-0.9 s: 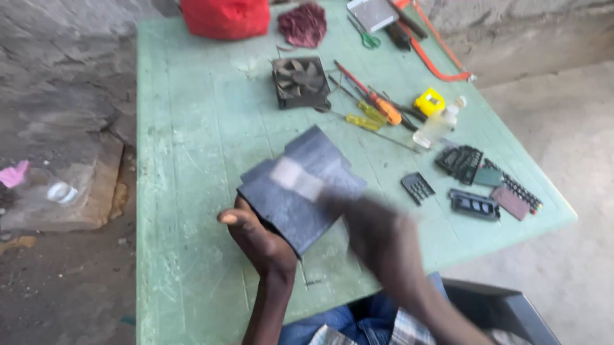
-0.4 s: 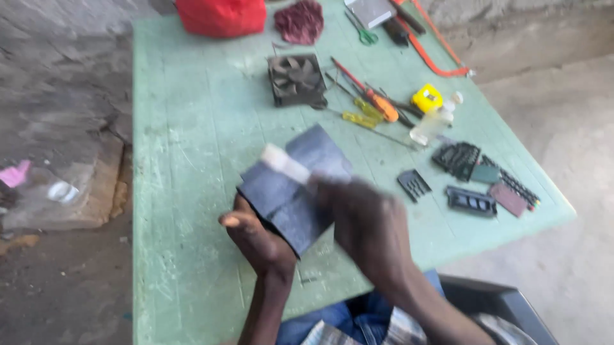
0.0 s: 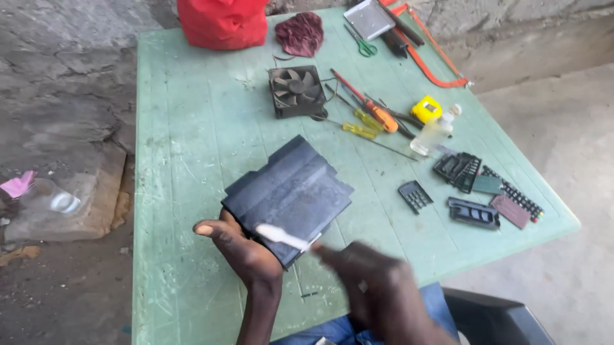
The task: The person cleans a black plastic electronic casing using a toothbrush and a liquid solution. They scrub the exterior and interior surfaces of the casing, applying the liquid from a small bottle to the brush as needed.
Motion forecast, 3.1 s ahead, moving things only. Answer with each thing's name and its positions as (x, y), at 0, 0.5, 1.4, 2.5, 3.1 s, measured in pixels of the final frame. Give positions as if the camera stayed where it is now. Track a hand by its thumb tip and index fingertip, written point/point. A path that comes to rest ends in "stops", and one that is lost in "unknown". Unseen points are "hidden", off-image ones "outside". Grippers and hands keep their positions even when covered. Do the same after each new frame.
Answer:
white toothbrush: (301, 244) (385, 194) (369, 191) (364, 186) (409, 245)
left hand: (203, 230)/(244, 178) (213, 210)/(229, 232) (230, 204)/(254, 171) (228, 201)/(208, 190) (224, 200)/(237, 173)
right hand: (340, 250)/(333, 251) (408, 206)/(397, 196) (384, 211)/(373, 198) (382, 216)/(372, 194) (439, 262)/(416, 240)

